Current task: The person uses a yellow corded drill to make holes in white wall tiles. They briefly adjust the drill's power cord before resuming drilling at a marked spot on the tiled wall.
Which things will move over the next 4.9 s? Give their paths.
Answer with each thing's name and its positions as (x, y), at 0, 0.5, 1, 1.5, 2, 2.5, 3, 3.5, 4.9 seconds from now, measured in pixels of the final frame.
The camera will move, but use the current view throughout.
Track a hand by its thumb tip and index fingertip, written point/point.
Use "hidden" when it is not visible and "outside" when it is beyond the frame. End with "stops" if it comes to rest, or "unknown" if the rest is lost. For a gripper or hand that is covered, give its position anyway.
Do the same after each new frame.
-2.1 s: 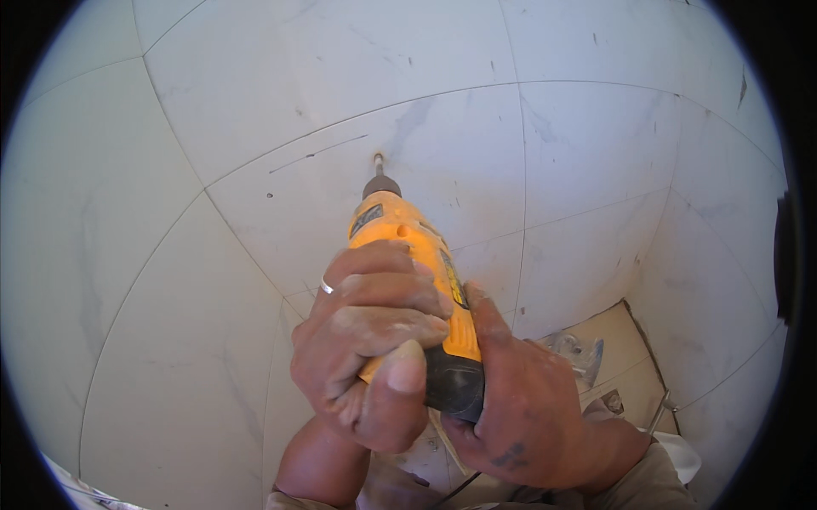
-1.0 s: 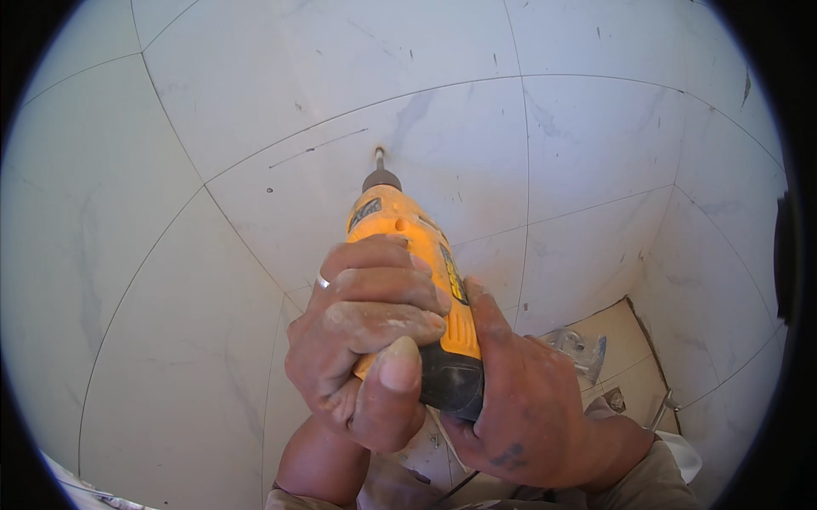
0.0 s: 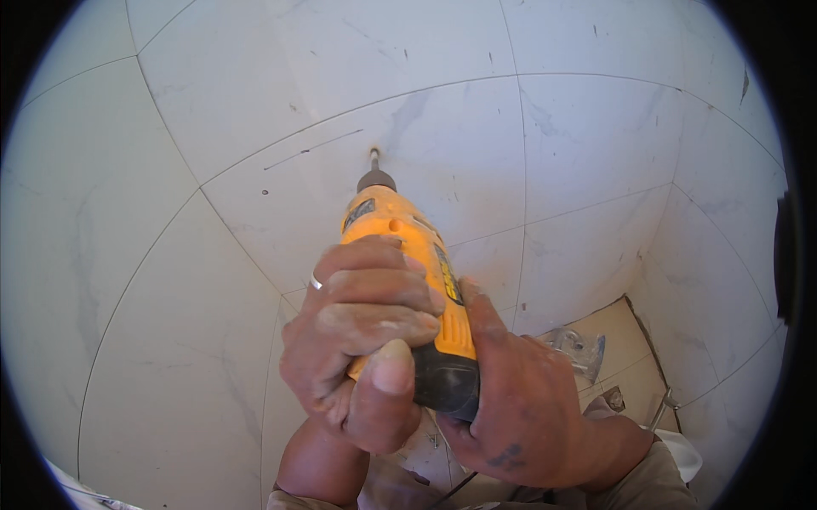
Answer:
yellow corded power drill: (414, 273) (412, 270) (409, 268) (411, 267) (412, 265) (412, 266) (414, 265) (405, 249) (396, 247)
left hand: (402, 355)/(420, 326) (396, 355)/(416, 326) (391, 353)/(412, 321) (385, 347)/(406, 326) (388, 352)/(404, 324) (383, 347)/(404, 320) (389, 341)/(408, 320) (418, 322)/(425, 309) (410, 334)/(429, 308)
right hand: (441, 401)/(471, 280) (443, 401)/(469, 277) (440, 400)/(466, 278) (440, 406)/(461, 284) (437, 409)/(460, 279) (437, 405)/(460, 276) (432, 395)/(462, 279) (465, 387)/(475, 267) (461, 376)/(475, 256)

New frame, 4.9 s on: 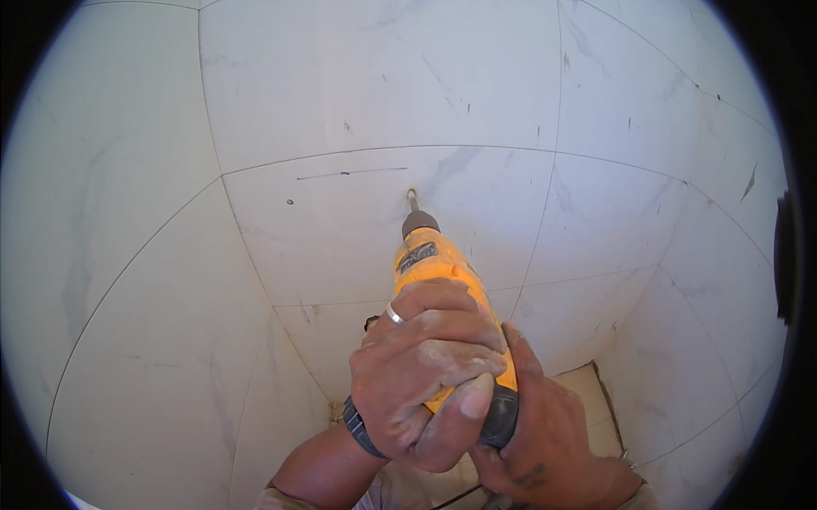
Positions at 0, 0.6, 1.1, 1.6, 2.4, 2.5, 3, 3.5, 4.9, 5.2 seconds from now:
left hand: (485, 389)/(488, 366) (492, 384)/(490, 363) (488, 383)/(489, 363) (487, 384)/(490, 362) (485, 384)/(487, 364) (487, 384)/(485, 364) (487, 382)/(484, 364) stops

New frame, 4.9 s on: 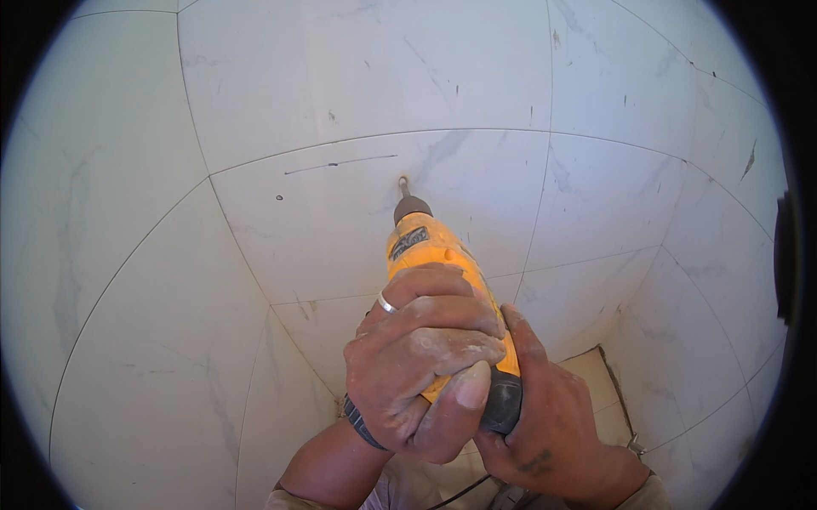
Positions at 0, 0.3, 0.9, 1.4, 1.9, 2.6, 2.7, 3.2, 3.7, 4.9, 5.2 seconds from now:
left hand: (480, 368)/(489, 347) (483, 374)/(486, 351) (484, 372)/(485, 352) (484, 371)/(482, 349) (481, 369)/(483, 350) (481, 369)/(483, 347) (481, 369)/(483, 347) (475, 369)/(477, 351) (473, 365)/(476, 349) (467, 364)/(472, 353) (467, 356)/(471, 347)
right hand: (478, 415)/(512, 308) (479, 415)/(512, 307) (477, 414)/(513, 307) (477, 411)/(513, 304) (477, 410)/(512, 304) (476, 412)/(512, 305) (476, 412)/(512, 305) (473, 409)/(508, 307) (472, 407)/(508, 305) (472, 416)/(495, 312) (474, 410)/(498, 305)

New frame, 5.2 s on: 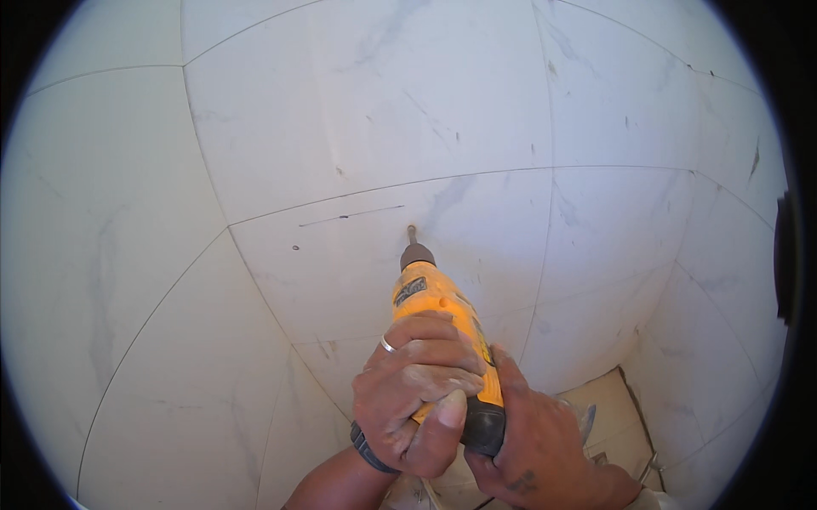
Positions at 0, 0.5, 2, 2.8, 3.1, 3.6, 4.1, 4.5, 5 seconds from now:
yellow corded power drill: (444, 334) (445, 334) (466, 334) (477, 329) (470, 329) (458, 337) (464, 338) (456, 338) (441, 348)
left hand: (459, 397)/(467, 387) (465, 391)/(467, 382) (458, 374)/(460, 369) (507, 406)/(490, 396) (503, 383)/(485, 380) (477, 385)/(470, 383) (492, 397)/(476, 393) (474, 401)/(465, 393) (414, 407)/(426, 396)
right hand: (480, 439)/(499, 345) (478, 441)/(498, 346) (470, 431)/(499, 342) (495, 464)/(524, 352) (495, 442)/(511, 337) (485, 442)/(500, 341) (492, 444)/(509, 340) (487, 445)/(505, 342) (474, 454)/(477, 349)

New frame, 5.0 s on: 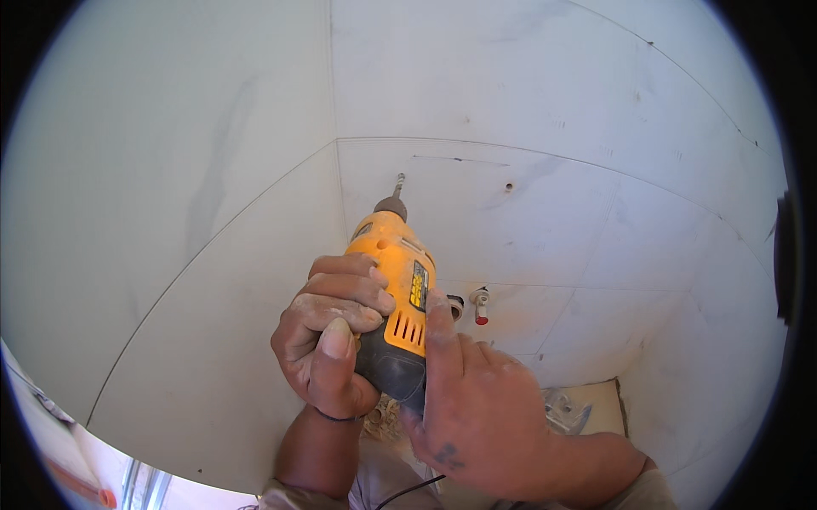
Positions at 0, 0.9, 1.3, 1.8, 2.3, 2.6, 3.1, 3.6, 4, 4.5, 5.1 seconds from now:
left hand: (340, 330)/(364, 327) (335, 337)/(366, 330) (327, 344)/(358, 334) (331, 337)/(360, 328) (330, 336)/(361, 326) (331, 334)/(361, 325) (328, 333)/(358, 323) (327, 333)/(357, 323) (327, 334)/(355, 322) stops
right hand: (417, 412)/(440, 301) (429, 408)/(442, 302) (433, 388)/(439, 309) (422, 394)/(434, 298) (426, 390)/(434, 298) (422, 389)/(431, 296) (422, 382)/(430, 295) (421, 381)/(428, 292) (423, 377)/(429, 291) stops

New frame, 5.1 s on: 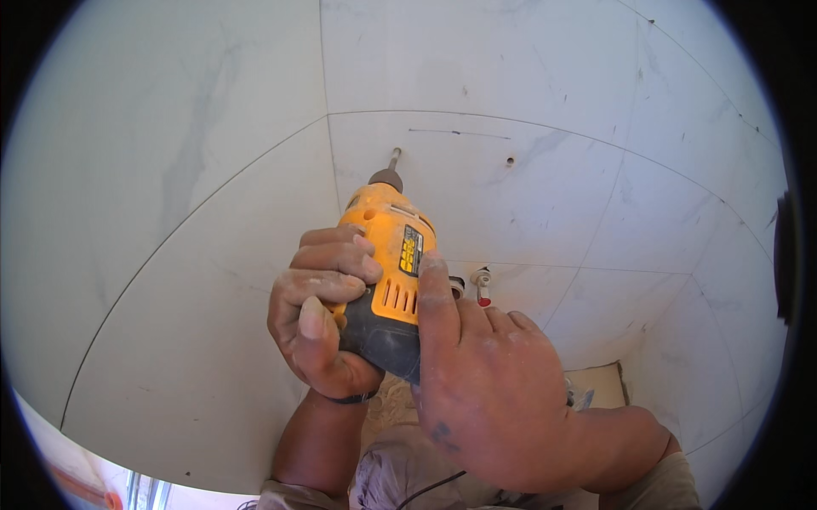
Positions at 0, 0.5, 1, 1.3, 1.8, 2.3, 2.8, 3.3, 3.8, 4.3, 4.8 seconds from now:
left hand: (307, 312)/(347, 296) (307, 313)/(342, 296) (302, 312)/(342, 294) (290, 313)/(333, 295) (280, 315)/(321, 293) (275, 311)/(317, 289) (274, 307)/(316, 275) (274, 304)/(315, 266) (271, 303)/(316, 264) (271, 301)/(315, 262) (271, 299)/(317, 256)
right hand: (436, 363)/(439, 261) (437, 362)/(437, 258) (437, 362)/(437, 260) (437, 354)/(435, 257) (434, 354)/(430, 267) (428, 343)/(429, 258) stops

